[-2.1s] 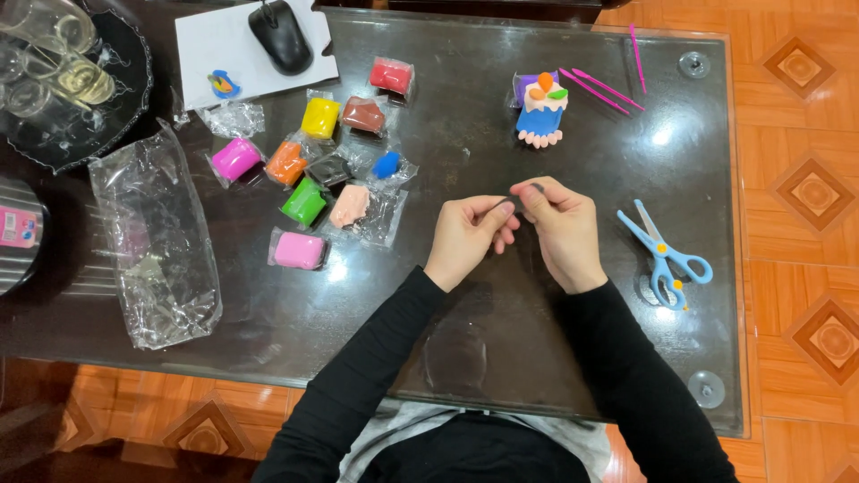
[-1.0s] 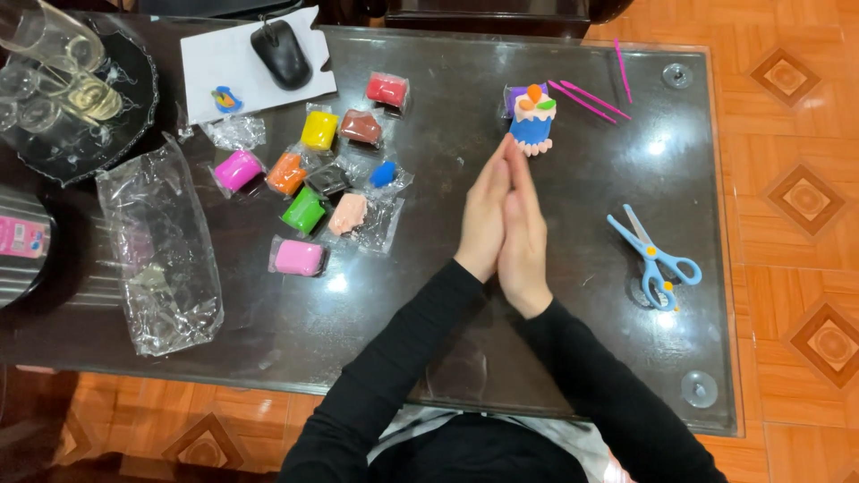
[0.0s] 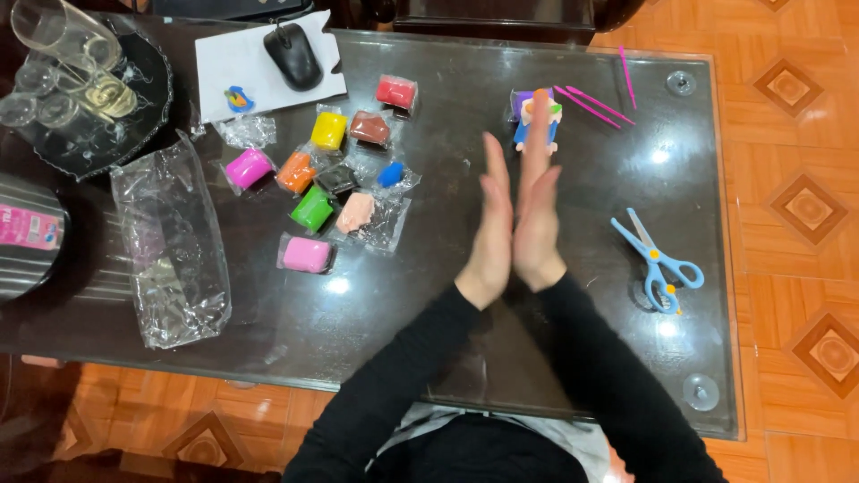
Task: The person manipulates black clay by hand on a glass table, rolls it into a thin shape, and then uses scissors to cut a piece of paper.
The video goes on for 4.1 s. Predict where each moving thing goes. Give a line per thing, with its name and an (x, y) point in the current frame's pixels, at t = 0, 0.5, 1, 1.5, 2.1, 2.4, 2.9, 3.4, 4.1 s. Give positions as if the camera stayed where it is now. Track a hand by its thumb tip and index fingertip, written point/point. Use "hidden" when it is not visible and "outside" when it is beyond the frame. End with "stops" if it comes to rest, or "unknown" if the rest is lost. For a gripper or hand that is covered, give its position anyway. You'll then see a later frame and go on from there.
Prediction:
black clay piece: hidden hidden hidden (498, 214) (489, 188) (516, 149) (371, 15) hidden hidden
left hand: (468, 158)/(472, 119) (467, 159)/(461, 120) (490, 170)/(493, 134) (475, 156)/(493, 161) (453, 143)/(494, 150) (289, 30)/(279, 37) (319, 37)/(273, 24) (318, 36)/(267, 14) (310, 37)/(265, 12)
right hand: (555, 173)/(542, 100) (575, 146)/(572, 87) (564, 141)/(564, 84) (554, 153)/(530, 118) (498, 195)/(496, 182) (501, 162)/(500, 144) (364, 20)/(370, 39) (346, 37)/(339, 26) (323, 53)/(335, 32)

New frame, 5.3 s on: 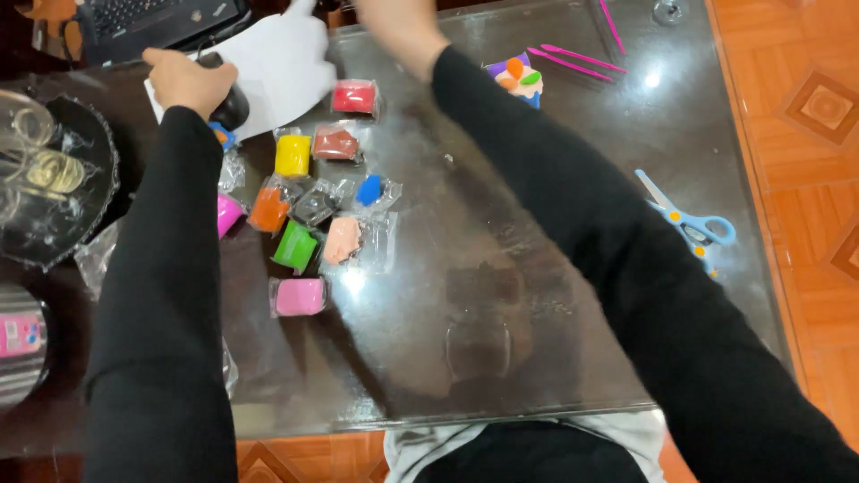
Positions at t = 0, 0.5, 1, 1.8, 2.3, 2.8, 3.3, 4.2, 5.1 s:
black clay piece: hidden hidden hidden (685, 134) (664, 136) stops
calendar page with a yellow 15 and white back: (268, 70) (278, 68) (381, 81) (516, 225) (512, 220) (594, 233) (641, 246) (498, 181) (471, 169)
left hand: (228, 64)/(168, 53) (231, 62)/(162, 52) (227, 72)/(167, 58) (546, 279)/(520, 209) (562, 270)/(551, 250) (510, 312)/(519, 238) (577, 327)/(556, 224) (444, 200)/(443, 179) (414, 190)/(413, 170)
right hand: outside (316, 52)/(340, 38) (441, 76)/(455, 90) (672, 151)/(682, 137) (601, 206)/(619, 189) (645, 222)/(655, 169) (678, 227)/(668, 185) (669, 249)/(698, 210) (683, 251)/(688, 263)

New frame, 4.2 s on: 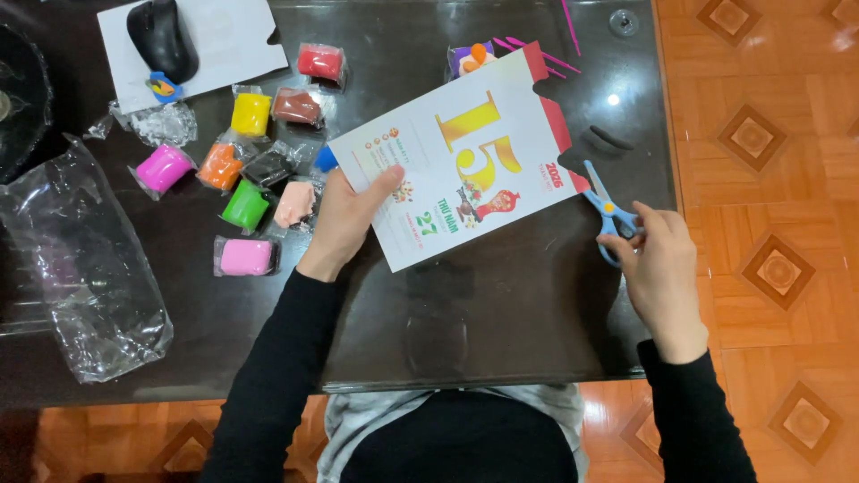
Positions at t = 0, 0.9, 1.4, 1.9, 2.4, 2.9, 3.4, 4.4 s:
calendar page with a yellow 15 and white back: (452, 158) (428, 144) (409, 135) (398, 127) (405, 126) (468, 157) (464, 198) (401, 116)
light blue scissors: (609, 209) (616, 216) (438, 267) (435, 262) (450, 262) hidden hidden (518, 190)
left hand: (398, 172)/(400, 152) (369, 159)/(370, 140) (355, 136)/(360, 148) (345, 132)/(346, 146) (344, 134)/(346, 138) (406, 169)/(420, 145) (434, 184)/(445, 172) (350, 110)/(353, 115)
right hand: (605, 241)/(632, 208) (615, 242)/(619, 253) (528, 237)/(529, 230) (447, 304)/(455, 280) (474, 286)/(491, 270) (451, 233)/(468, 219) (444, 246)/(437, 237) (505, 217)/(499, 221)

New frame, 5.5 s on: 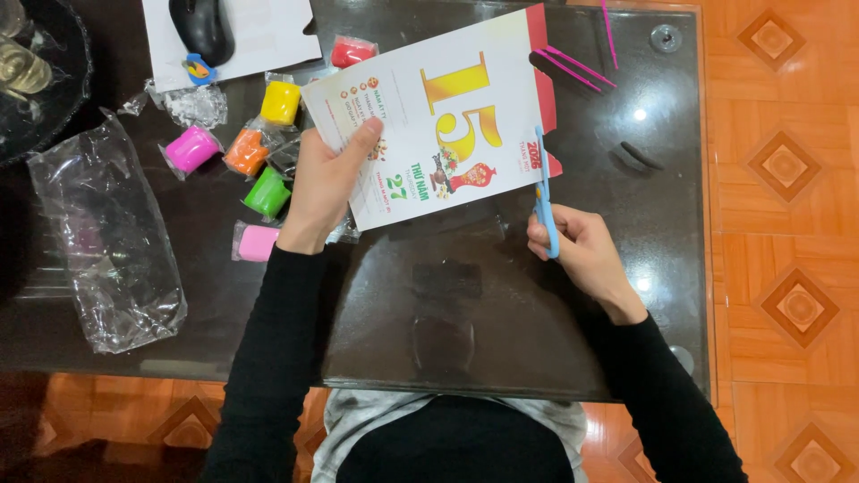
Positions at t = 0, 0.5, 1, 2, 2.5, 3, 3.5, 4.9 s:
calendar page with a yellow 15 and white back: (434, 123) (447, 132) (456, 149) (462, 158) (467, 170) (469, 182) (472, 189) (397, 113)
light blue scissors: (544, 192) (554, 192) (558, 191) (562, 182) (568, 171) (573, 158) (574, 153) (612, 181)
left hand: (383, 111)/(390, 117) (396, 125)/(402, 134) (409, 139)/(415, 142) (425, 145)/(425, 148) (424, 162)/(427, 155) (427, 172)/(432, 161) (428, 176)/(431, 169) (366, 144)/(363, 130)
right hand: (523, 222)/(531, 247) (528, 221)/(537, 249) (533, 220)/(540, 245) (535, 223)/(541, 234) (549, 215)/(546, 229) (542, 209)/(537, 214) (544, 207)/(536, 212) (565, 193)/(586, 182)

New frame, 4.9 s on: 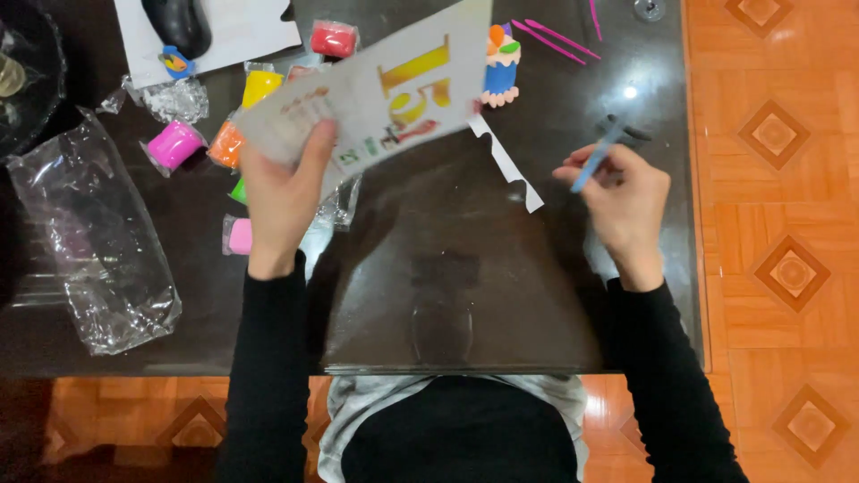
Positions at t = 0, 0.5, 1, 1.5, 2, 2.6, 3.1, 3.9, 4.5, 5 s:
black clay piece: (632, 131) (632, 131) (632, 131) (632, 131) (632, 131) (626, 124) (554, 122) (548, 129) (478, 227) (472, 242)
calendar page with a yellow 15 and white back: (376, 94) (430, 262) (478, 196) (476, 173) (474, 177) stops
light blue scissors: (597, 154) (523, 153) (658, 6) (679, 8) (652, 10) stops
left hand: (347, 128)/(343, 114) (412, 292)/(426, 281) (402, 240)/(463, 224) (477, 228)/(489, 191) (444, 193)/(427, 157) (444, 196)/(442, 159) (445, 233)/(429, 198) (452, 225)/(451, 208) (476, 222)/(489, 221) (469, 241)/(485, 243)
right hand: (553, 170)/(573, 157) (532, 180)/(543, 155) (659, 45)/(671, 38) (686, 42)/(697, 47) (644, 33)/(686, 24) (619, 125)/(622, 119) (537, 123)/(544, 98) (543, 136)/(535, 125) (487, 193)/(464, 204) (477, 217)/(460, 223)

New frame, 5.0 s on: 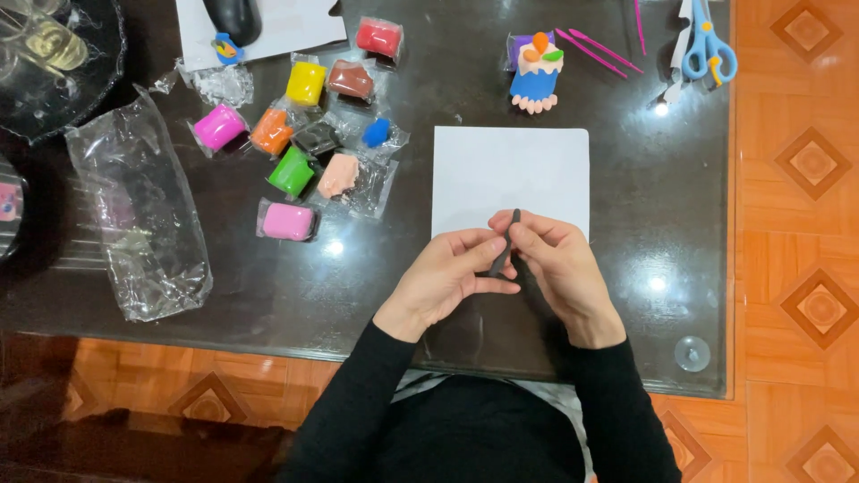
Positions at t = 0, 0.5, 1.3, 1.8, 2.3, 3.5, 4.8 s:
black clay piece: (506, 243) (513, 246) (551, 218) (544, 222) (560, 220) hidden hidden
left hand: (504, 241)/(518, 245) (506, 251)/(518, 255) (506, 245)/(515, 240) (543, 231)/(548, 232) (550, 238)/(557, 242) (495, 206)/(524, 203) (529, 248)/(558, 184)
right hand: (515, 219)/(496, 224) (509, 236)/(500, 245) (545, 215)/(561, 220) (539, 220)/(541, 226) (568, 217)/(550, 231) (513, 235)/(515, 214) (623, 241)/(615, 149)

